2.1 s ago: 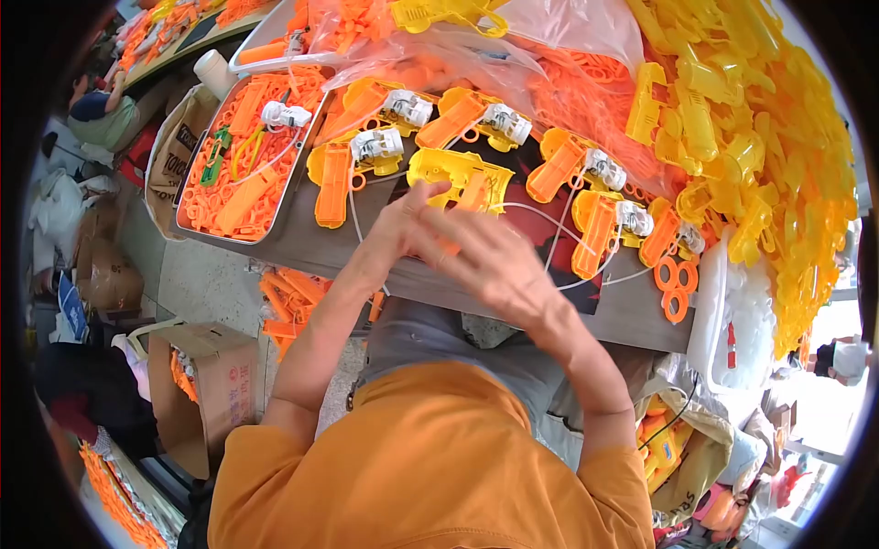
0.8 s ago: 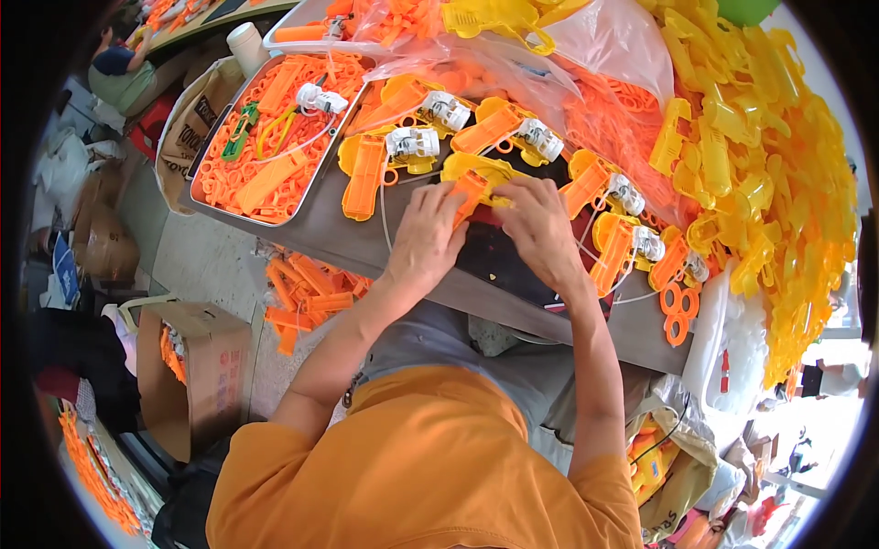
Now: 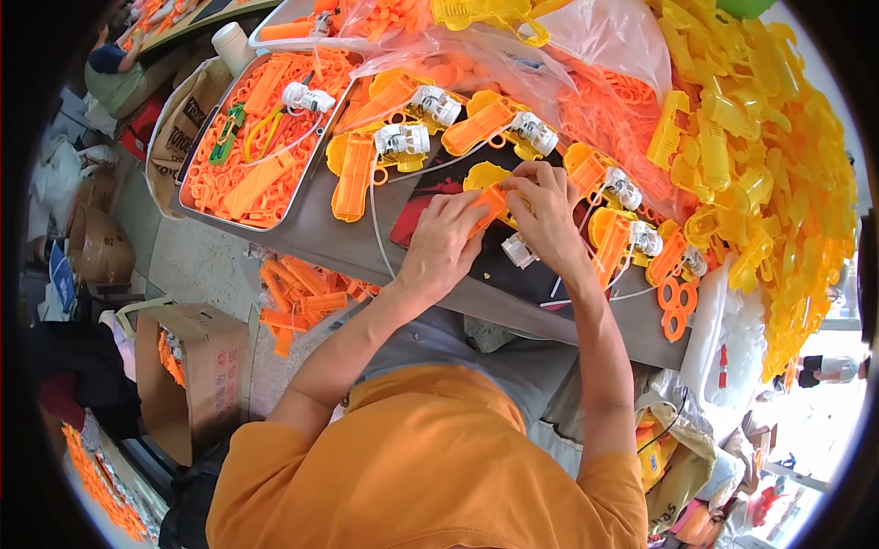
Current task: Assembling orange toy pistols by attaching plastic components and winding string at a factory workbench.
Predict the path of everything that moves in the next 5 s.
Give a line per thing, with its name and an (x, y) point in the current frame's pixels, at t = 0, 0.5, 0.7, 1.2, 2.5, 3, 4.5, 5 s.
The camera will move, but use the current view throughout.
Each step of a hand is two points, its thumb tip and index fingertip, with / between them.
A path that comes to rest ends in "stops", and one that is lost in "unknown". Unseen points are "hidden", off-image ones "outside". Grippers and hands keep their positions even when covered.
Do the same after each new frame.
yellow pistol shell half: (492, 183) (507, 197) (508, 198) (511, 198) (518, 221) (508, 229) (505, 230) (512, 213)
orange pistol grip insert: (485, 209) (483, 201) (484, 202) (490, 199) hidden (439, 240) (440, 245) (448, 224)
white motor unit with tube: (519, 248) (519, 248) (519, 248) (519, 248) (548, 216) (493, 191) (516, 207) (521, 191)
left hand: (476, 234)/(487, 206) (479, 222)/(486, 192) (479, 225)/(487, 194) (491, 211)/(496, 183) (505, 226)/(511, 201) (499, 216)/(513, 176) (498, 213)/(522, 187) (498, 199)/(525, 175)
right hand: (509, 197)/(504, 185) (521, 217)/(518, 196) (523, 216)/(518, 197) (516, 216)/(517, 196) (577, 191)/(550, 219) (543, 228)/(557, 204) (501, 251)/(531, 198) (500, 231)/(563, 168)

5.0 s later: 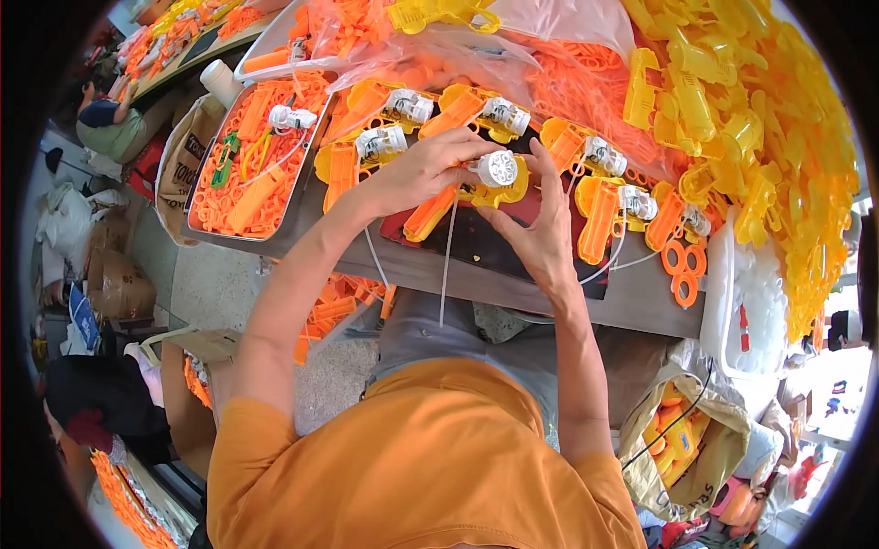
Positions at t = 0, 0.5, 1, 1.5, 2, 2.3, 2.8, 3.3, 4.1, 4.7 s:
yellow pistol shell half: (492, 192) (494, 190) (482, 203) (493, 211) (485, 198) (487, 197) (488, 194) (485, 190) (472, 197) (456, 175)
orange pistol grip insert: (431, 211) (424, 218) (435, 211) (445, 204) (454, 198) (449, 211) (460, 229) (453, 236) (403, 218) (423, 192)
white motor unit with tube: (496, 169) (506, 171) (494, 183) (500, 193) (498, 187) (501, 188) (505, 191) (504, 190) (488, 185) (485, 186)
small orange ring trigger: hidden hidden hidden hidden (532, 221) (511, 237) (473, 216) hidden hidden hidden
left hand: (476, 181)/(499, 154) (485, 177)/(513, 152) (476, 193)/(497, 165) (487, 204)/(498, 176) (462, 214)/(457, 187) (467, 188)/(458, 174) (473, 199)/(465, 186) (475, 201)/(464, 183) (473, 205)/(472, 196) (465, 210)/(479, 187)
right hand: (485, 213)/(535, 141) (490, 208)/(536, 142) (477, 220)/(521, 152) (632, 174)/(637, 170) (541, 237)/(544, 227) (511, 256)/(517, 245) (473, 236)/(475, 215) (493, 242)/(477, 214) (500, 211)/(499, 180) (492, 210)/(497, 178)

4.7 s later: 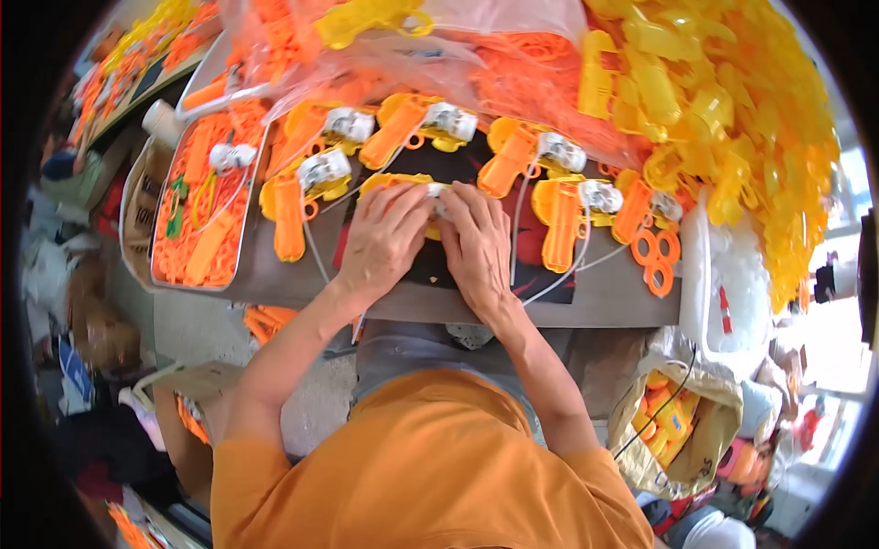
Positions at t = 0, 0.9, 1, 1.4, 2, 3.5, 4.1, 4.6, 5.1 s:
yellow pistol shell half: (405, 192) (429, 160) stops
orange pistol grip insert: (372, 216) (398, 172) stops
white motor unit with tube: (437, 200) (456, 159) stops
yellow pistol shell half: hidden hidden hidden hidden (687, 186) (436, 250) stops
white motor unit with tube: (232, 156) (232, 156) (232, 156) (232, 156) (232, 156) (232, 156) (152, 158) (334, 128) (470, 170)
orange pistol grip insert: (210, 244) (210, 244) (210, 244) (210, 244) (210, 244) hidden (189, 243) (414, 272) (520, 269)
left hand: (419, 228)/(429, 203) (419, 233)/(430, 214) (415, 236)/(426, 218) (429, 230)/(439, 212) (401, 244)/(419, 224) (224, 194)/(220, 186) (163, 180)/(143, 161) (368, 174)/(312, 141) (489, 214)/(450, 184)
right hand: (446, 225)/(448, 192) (623, 247)/(631, 223) (698, 222)/(699, 200) (737, 184)/(739, 163) (747, 218)/(758, 208) (546, 225)/(553, 213) (560, 226)/(563, 210) (477, 169)/(474, 136) (552, 189)/(530, 168)

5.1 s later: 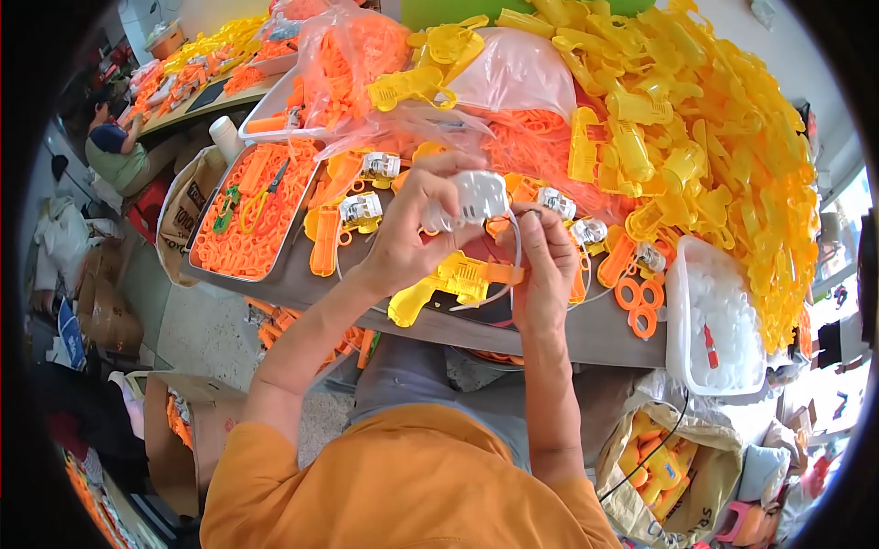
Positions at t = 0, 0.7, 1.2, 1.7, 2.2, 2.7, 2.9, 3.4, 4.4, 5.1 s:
yellow pistol shell half: (446, 281) (446, 281) (446, 281) (448, 279) (447, 259) (459, 255) (463, 254) (478, 253) (472, 254) (479, 270)
white motor unit with tube: (467, 199) (498, 201) (522, 215) (506, 245) (496, 264) (503, 276) (506, 275) (507, 275) (497, 274) (497, 274)
orange pistol grip insert: (500, 273) (439, 260) (472, 271) (634, 306) (564, 312) (564, 312) (564, 312) (564, 312) (518, 315) (550, 260)
left hand: (479, 233)/(451, 203) (486, 211)/(494, 196) (454, 218)/(474, 220) (434, 267)/(434, 244) (441, 260)/(448, 235) (447, 257)/(455, 234) (448, 256)/(458, 233) (458, 260)/(470, 236) (468, 263)/(461, 264) (489, 278)/(485, 249)
right hand: (527, 218)/(513, 204) (550, 194)/(538, 198) (579, 191)/(558, 180) (627, 239)/(617, 206) (478, 277)/(479, 273) (480, 276)/(489, 268) (482, 274)/(491, 270) (483, 275)/(492, 271) (535, 332)/(531, 302) (571, 250)/(563, 252)

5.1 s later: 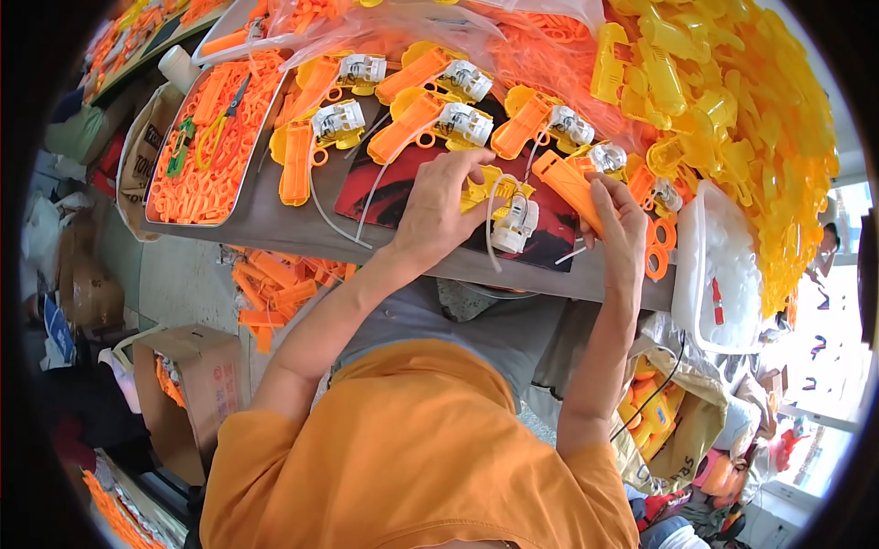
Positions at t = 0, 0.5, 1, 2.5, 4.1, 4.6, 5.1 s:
yellow pistol shell half: (488, 192) (465, 197) (481, 186) (482, 192) (494, 215) (494, 207) (495, 207)
white motor unit with tube: (515, 224) (532, 202) (519, 218) (497, 247) (521, 203) (503, 171) (495, 174)
orange pistol grip insert: (571, 188) (560, 172) (453, 202) (455, 200) (460, 208) (440, 214) (429, 231)
left hand: (501, 203)/(498, 169) (540, 244)/(561, 241) (467, 226)/(465, 177) (459, 216)/(462, 202) (479, 205)/(484, 195) (492, 192)/(505, 156) (487, 192)/(499, 154)
right hand: (599, 181)/(585, 181) (594, 169)/(577, 158) (511, 209)/(519, 181) (496, 214)/(491, 200) (554, 185)/(543, 210) (541, 210)/(553, 198) (468, 280)/(468, 279)

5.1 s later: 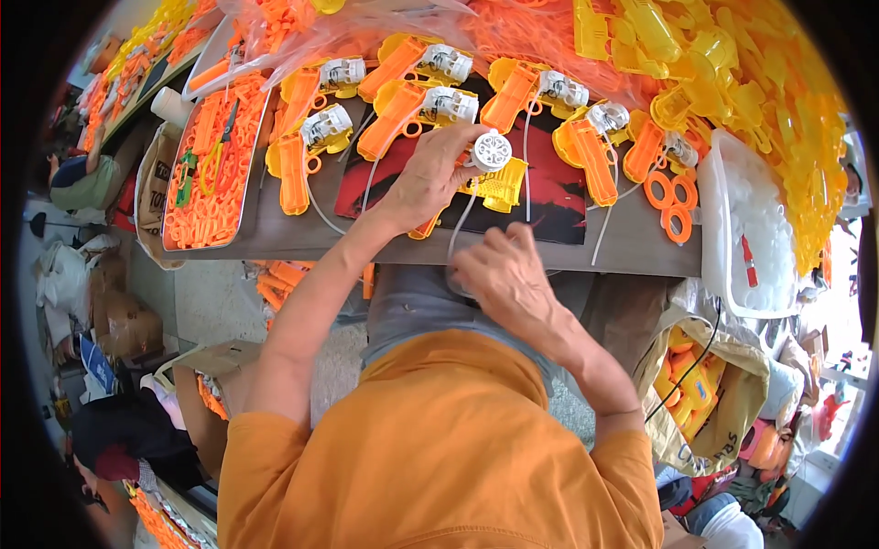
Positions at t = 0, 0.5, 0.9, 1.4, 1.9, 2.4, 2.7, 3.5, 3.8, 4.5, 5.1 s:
yellow pistol shell half: (496, 185) (490, 188) (491, 187) (492, 185) (493, 183) (489, 185) (497, 185) (494, 163) (491, 165) (482, 187) (474, 189)
white motor unit with tube: (489, 151) (499, 148) (497, 146) (496, 145) (496, 143) (508, 166) (508, 158) (503, 142) (501, 144) (486, 168) (488, 171)
orange pistol grip insert: (427, 220) (431, 220) (430, 221) (429, 222) (430, 221) (430, 224) (431, 217) (432, 194) (419, 200) (448, 173) (444, 178)
right hand: (476, 264)/(476, 263) (507, 184)/(513, 169) (501, 178)/(505, 162) (493, 177)/(496, 161) (489, 177)/(495, 163) (486, 184)/(501, 166) (506, 204)/(534, 148) (497, 186)/(531, 116) (487, 184)/(527, 115) (495, 209)/(497, 166) (497, 191)/(496, 166)

